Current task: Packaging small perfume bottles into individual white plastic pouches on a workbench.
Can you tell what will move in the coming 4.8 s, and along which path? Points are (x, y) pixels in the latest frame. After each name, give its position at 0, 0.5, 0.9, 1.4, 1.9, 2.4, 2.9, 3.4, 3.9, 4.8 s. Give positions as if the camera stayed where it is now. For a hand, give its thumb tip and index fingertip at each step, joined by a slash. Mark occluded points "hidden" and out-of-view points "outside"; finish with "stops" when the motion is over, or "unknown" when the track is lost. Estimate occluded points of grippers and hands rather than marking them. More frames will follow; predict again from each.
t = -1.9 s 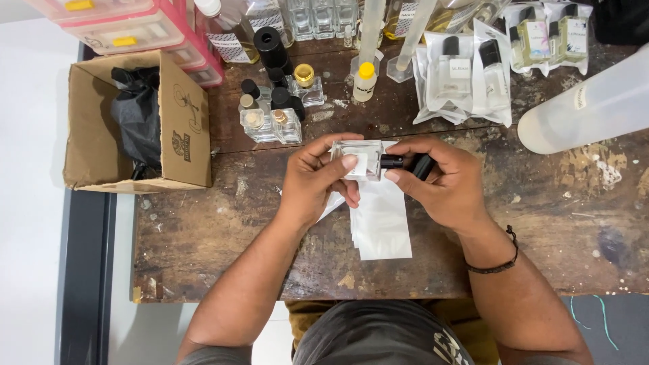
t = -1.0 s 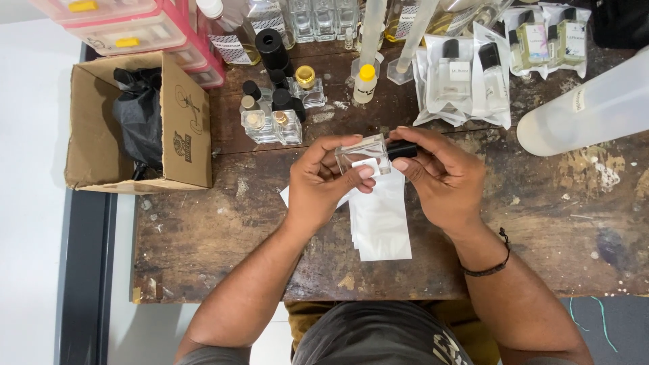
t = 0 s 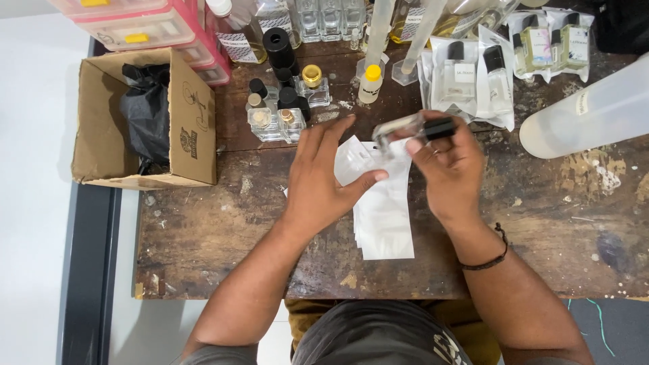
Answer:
clear glass perfume bottle with white label: (400, 136) (406, 132) (415, 137) (409, 142) (417, 135) (401, 148) (404, 152) (397, 158) (393, 155) (391, 156)
black perfume bottle cap: (439, 128) (444, 122) (458, 124) (446, 125) (459, 127) (441, 139) (443, 135) (433, 137) (428, 137) (426, 135)
white plastic pouch: (349, 164) (352, 167) (358, 164) (363, 169) (360, 169) (356, 172) (361, 177) (358, 183) (357, 179) (342, 196)
left hand: (385, 175)/(350, 118) (371, 190)/(347, 134) (364, 179)/(363, 128) (391, 193)/(364, 126) (386, 180)/(366, 126) (385, 175)/(367, 125) (387, 179)/(380, 134) (387, 186)/(385, 141) (383, 181)/(376, 135) (374, 184)/(372, 160)
right hand: (410, 142)/(425, 111) (416, 134)/(429, 114) (431, 135)/(441, 119) (422, 139)/(429, 124) (432, 133)/(443, 122) (407, 149)/(430, 135) (409, 154)/(428, 131) (403, 155)/(417, 134) (403, 149)/(413, 137) (400, 150)/(414, 128)

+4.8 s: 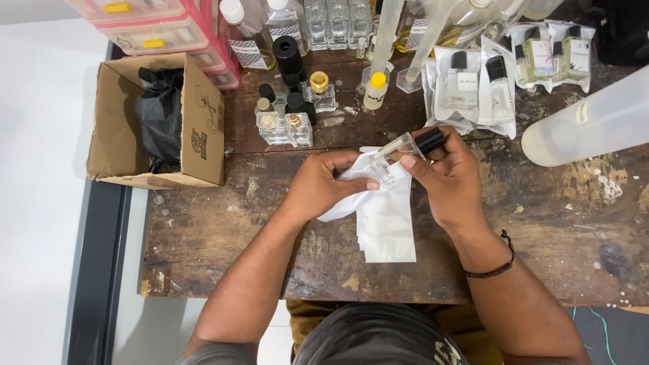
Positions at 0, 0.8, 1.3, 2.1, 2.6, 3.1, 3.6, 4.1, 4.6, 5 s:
black perfume bottle cap: (429, 140) (425, 140) (431, 135) (427, 142) (418, 148) (423, 144) (422, 143) (422, 143) (423, 143) (418, 145)
white plastic pouch: (347, 197) (342, 197) (352, 173) (365, 176) (364, 180) (344, 197) (342, 197) (342, 192) (346, 191) (348, 200)
left hand: (378, 187)/(376, 164) (377, 178)/(369, 156) (381, 183)/(363, 131) (380, 177)/(377, 137) (376, 186)/(379, 139) (371, 175)/(369, 138) (376, 171)/(371, 157) (372, 169)/(365, 141) (372, 168)/(367, 148) (374, 176)/(369, 152)
right hand: (404, 155)/(418, 134) (402, 149)/(411, 135) (408, 142)/(415, 135) (406, 150)/(417, 143) (395, 160)/(410, 147) (399, 154)/(415, 141) (396, 152)/(409, 138) (401, 150)/(411, 139) (400, 151)/(411, 140) (394, 157)/(409, 143)

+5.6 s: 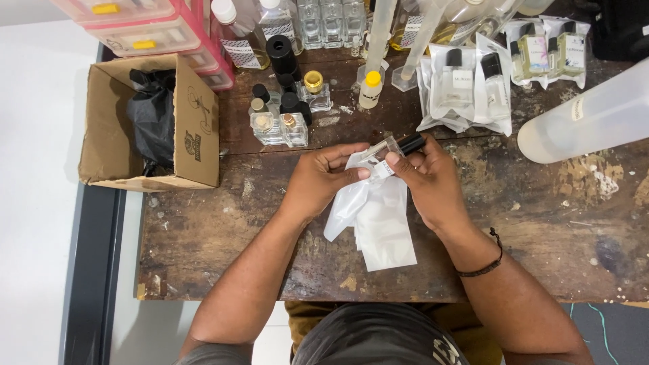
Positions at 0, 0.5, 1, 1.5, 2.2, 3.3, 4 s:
left hand: (371, 175)/(366, 145) (371, 183)/(370, 143) (368, 178)/(351, 131) (372, 176)/(368, 155) (371, 173)/(359, 161) (353, 160)/(354, 163) (369, 179)/(362, 143)
right hand: (388, 150)/(396, 142) (388, 163)/(397, 153) (391, 159)/(398, 151) stops

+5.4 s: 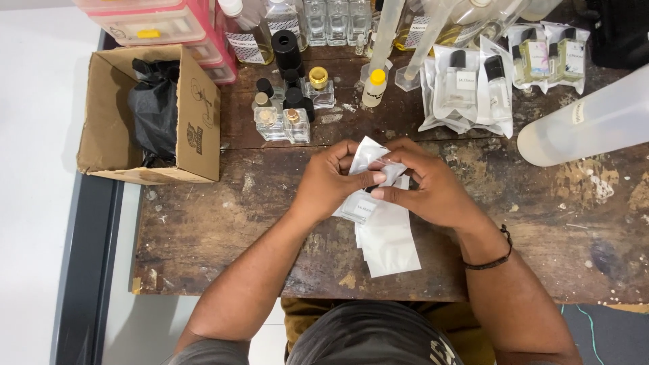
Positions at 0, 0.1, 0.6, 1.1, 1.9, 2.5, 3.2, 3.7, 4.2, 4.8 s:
clear glass perfume bottle with white label: (359, 205) (360, 205) (362, 199) (365, 198) (367, 206) (368, 211) (370, 216) (389, 186) (388, 153) (394, 147)
black perfume bottle cap: (371, 188) (372, 188) (371, 179) (371, 179) (372, 186) (377, 184) (377, 186) (394, 152) (390, 122) (397, 114)
white plastic pouch: (366, 186) (367, 186) (370, 177) (371, 178) (373, 185) (375, 189) (373, 195) (392, 160) (390, 130) (397, 119)
left hand: (383, 177)/(374, 157) (384, 176)/(376, 155) (382, 173)/(374, 148) (380, 161)/(376, 148) (373, 167)/(373, 160) (379, 163)/(377, 166) (380, 166)/(373, 172) (386, 125)/(382, 130) (376, 97)/(372, 102) (367, 86)/(360, 96)
right hand: (373, 194)/(374, 166) (376, 193)/(375, 168) (392, 165)/(397, 155) (387, 163)/(391, 157) (384, 168)/(390, 166) (392, 167)/(397, 163) (385, 168)/(390, 167) (400, 127)/(399, 128) (415, 107)/(409, 109) (430, 84)/(435, 95)

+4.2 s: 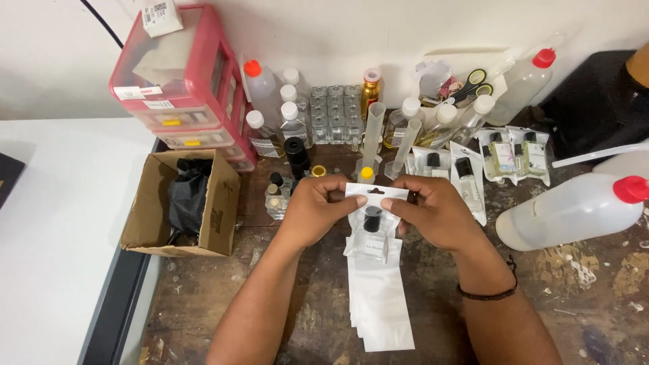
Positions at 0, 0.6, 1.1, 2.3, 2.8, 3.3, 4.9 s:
clear glass perfume bottle with white label: (371, 244) (376, 239) (368, 220) (462, 175) (443, 181) stops
black perfume bottle cap: (372, 219) (377, 214) (359, 192) (466, 149) (439, 158) stops
white plastic pouch: (372, 225) (377, 218) (360, 197) (464, 159) (441, 168) stops
left hand: (360, 200)/(357, 204) (354, 191)/(349, 198) (329, 166)/(325, 184) (340, 198)/(335, 184) (344, 203)/(341, 194) (347, 208)/(347, 198) (351, 245)/(348, 236)
right hand: (392, 208)/(387, 209) (401, 192)/(406, 201) (372, 236)/(367, 189) (460, 185)/(492, 145) (444, 182)/(452, 159) (453, 181)/(456, 164) outside

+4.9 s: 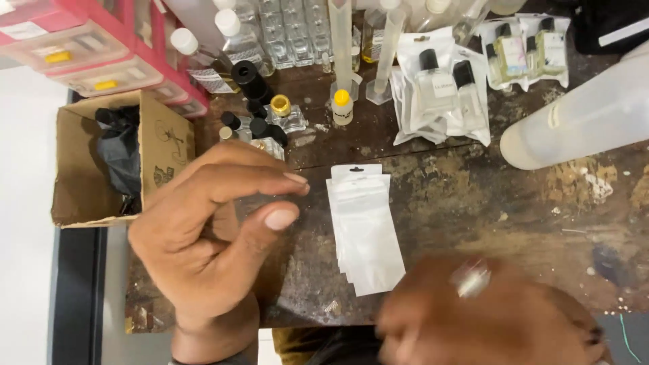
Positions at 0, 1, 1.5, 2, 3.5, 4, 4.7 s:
stack of white plastic pouches: (364, 229) (369, 233) (375, 228) (384, 231) (391, 231) stops
left hand: (293, 201)/(291, 187) (343, 218)/(342, 170) (351, 201)/(351, 171) (354, 180)/(348, 165) (353, 206)/(357, 188) (354, 211)/(357, 179) (345, 202)/(356, 175)
right hand: (392, 355)/outside (383, 216)/(363, 169) (397, 190)/(381, 161) (395, 184)/(372, 170) (395, 190)/(400, 192) (397, 200)/(384, 172) (407, 196)/(397, 180)

